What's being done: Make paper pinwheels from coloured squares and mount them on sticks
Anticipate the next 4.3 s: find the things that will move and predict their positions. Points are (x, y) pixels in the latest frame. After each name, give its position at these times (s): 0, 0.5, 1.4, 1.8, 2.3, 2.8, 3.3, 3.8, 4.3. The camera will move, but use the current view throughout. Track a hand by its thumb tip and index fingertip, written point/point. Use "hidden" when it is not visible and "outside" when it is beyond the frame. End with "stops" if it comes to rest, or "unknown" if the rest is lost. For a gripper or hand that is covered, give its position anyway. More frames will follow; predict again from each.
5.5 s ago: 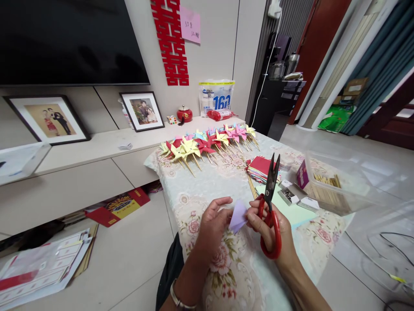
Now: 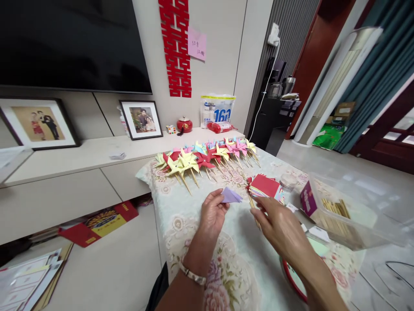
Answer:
lavender paper square: (230, 196) (231, 201) (231, 201) (234, 202) (238, 200) (233, 199) (224, 196) (230, 197) (235, 198)
left hand: (225, 197)/(221, 192) (228, 197)/(225, 195) (231, 198)/(230, 200) (232, 197)/(233, 204) (235, 200)/(236, 198) (236, 201)/(233, 201) (225, 201)/(225, 199) (227, 202)/(224, 199) (232, 198)/(232, 197)
right hand: (256, 210)/(253, 207) (237, 195)/(237, 193) (237, 203)/(235, 196) (235, 198)/(236, 196) (239, 195)/(237, 194) (236, 196)/(234, 195) (237, 194)/(232, 192) (231, 201)/(235, 188) (238, 198)/(240, 193)

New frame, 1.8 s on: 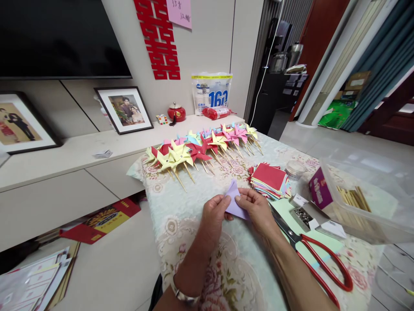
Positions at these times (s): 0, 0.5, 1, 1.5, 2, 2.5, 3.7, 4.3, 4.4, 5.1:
lavender paper square: (234, 200) (239, 199) (232, 197) (222, 194) (229, 194) (235, 196) (230, 203) (219, 194) stops
left hand: (231, 195)/(233, 203) (235, 200)/(235, 196) (235, 200)/(232, 199) (224, 199)/(224, 196) (225, 200)/(223, 196) (231, 198)/(232, 194) (234, 202)/(232, 199) (223, 194)/(219, 193) (222, 194)/(219, 193) (224, 195)/(221, 199)
right hand: (234, 197)/(236, 192) (239, 193)/(237, 190) (235, 195)/(233, 192) (237, 192)/(232, 187) (229, 200)/(235, 183) (238, 196)/(241, 189) (238, 197)/(242, 179) (229, 208)/(219, 208) (228, 209)/(218, 209) (226, 208)/(224, 213)

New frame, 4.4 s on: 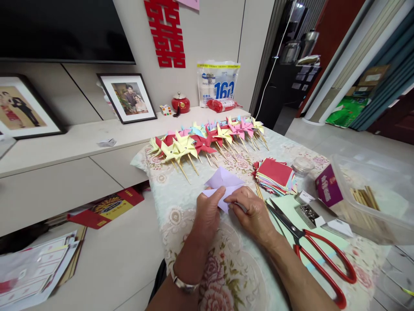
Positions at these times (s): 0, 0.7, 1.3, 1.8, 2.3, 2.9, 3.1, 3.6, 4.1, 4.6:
lavender paper square: (224, 187) (226, 184) (230, 187) (231, 187) (232, 187) (231, 189) (231, 192) (237, 200) (238, 199) (236, 195)
left hand: (228, 187)/(223, 185) (229, 188)/(226, 192) (232, 191)/(231, 196) (232, 192)/(231, 197) (234, 192)/(232, 200) (231, 193)/(231, 203) (232, 194)/(232, 199) (237, 202)/(235, 209) (239, 199)/(237, 203) (242, 198)/(240, 192)
right hand: (233, 202)/(222, 202) (230, 201)/(229, 206) (233, 198)/(237, 205) (234, 198)/(238, 204) (235, 197)/(239, 205) (238, 195)/(241, 201) (247, 188)/(250, 179) (241, 204)/(236, 188) (242, 202)/(239, 186) (238, 198)/(238, 184)

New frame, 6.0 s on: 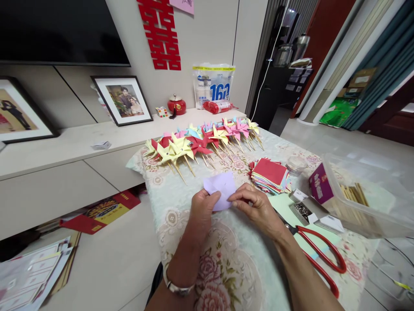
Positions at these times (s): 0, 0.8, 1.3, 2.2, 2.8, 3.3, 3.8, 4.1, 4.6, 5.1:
lavender paper square: (221, 190) (225, 191) (226, 191) (226, 191) (227, 204) (232, 207) (234, 206) (238, 201) (240, 192) (234, 195)
left hand: (223, 193)/(223, 189) (229, 197)/(229, 194) (231, 197)/(230, 195) (229, 198)/(230, 196) (222, 209)/(224, 210) (225, 211)/(224, 212) (227, 211)/(226, 210) (231, 182)/(234, 189) (244, 195)/(239, 189) (237, 196)/(236, 192)
right hand: (232, 201)/(228, 201) (234, 201)/(234, 206) (235, 200)/(235, 204) (234, 196)/(235, 200) (235, 200)/(234, 178) (234, 212)/(229, 182) (239, 212)/(231, 182) (241, 202)/(240, 175) (241, 195)/(245, 172) (235, 197)/(239, 174)

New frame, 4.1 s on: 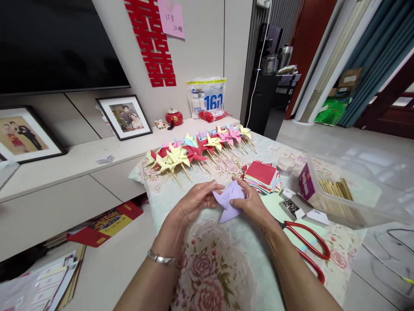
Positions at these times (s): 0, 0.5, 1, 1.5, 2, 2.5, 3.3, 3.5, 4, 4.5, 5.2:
lavender paper square: (229, 201) (231, 194) (226, 197) (219, 197) (216, 197) (219, 198) (221, 198) (222, 198) (222, 198) (221, 199) (221, 211)
left hand: (220, 184)/(224, 190) (233, 196)/(231, 191) (228, 197)/(227, 194) (219, 196)/(219, 194) (215, 196)/(216, 196) (220, 199)/(220, 198) (223, 201)/(224, 200) (223, 201)/(224, 201) (223, 201)/(224, 201) (221, 202)/(223, 202) (217, 213)/(216, 214)
right hand: (232, 202)/(232, 178) (232, 196)/(236, 174) (227, 198)/(231, 177) (231, 193)/(227, 190) (229, 203)/(221, 204) (226, 204)/(227, 208) (230, 204)/(231, 207) (229, 203)/(231, 206) (229, 204)/(231, 207) (227, 200)/(231, 205) (222, 211)/(221, 182)

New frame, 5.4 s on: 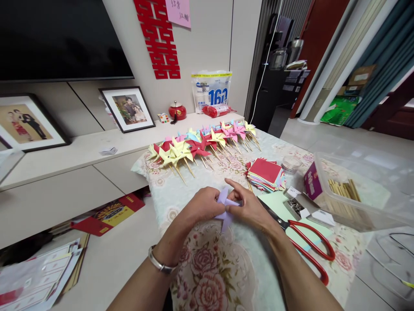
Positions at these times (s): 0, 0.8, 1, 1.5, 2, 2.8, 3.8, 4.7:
lavender paper square: (226, 207) (229, 207) (232, 201) (232, 195) (226, 196) (218, 194) stops
left hand: (222, 209)/(221, 210) (224, 207)/(227, 204) (227, 187)/(225, 186) (238, 193)/(235, 189) (229, 195)/(229, 191) (219, 192)/(220, 189) (225, 198)/(226, 196) (224, 196)/(224, 194)
right hand: (229, 208)/(224, 180) (233, 206)/(226, 180) (235, 198)/(234, 174) (235, 193)/(237, 174) (230, 195)/(231, 180) (230, 199)/(225, 197) (226, 200)/(227, 204) (227, 201)/(228, 205)

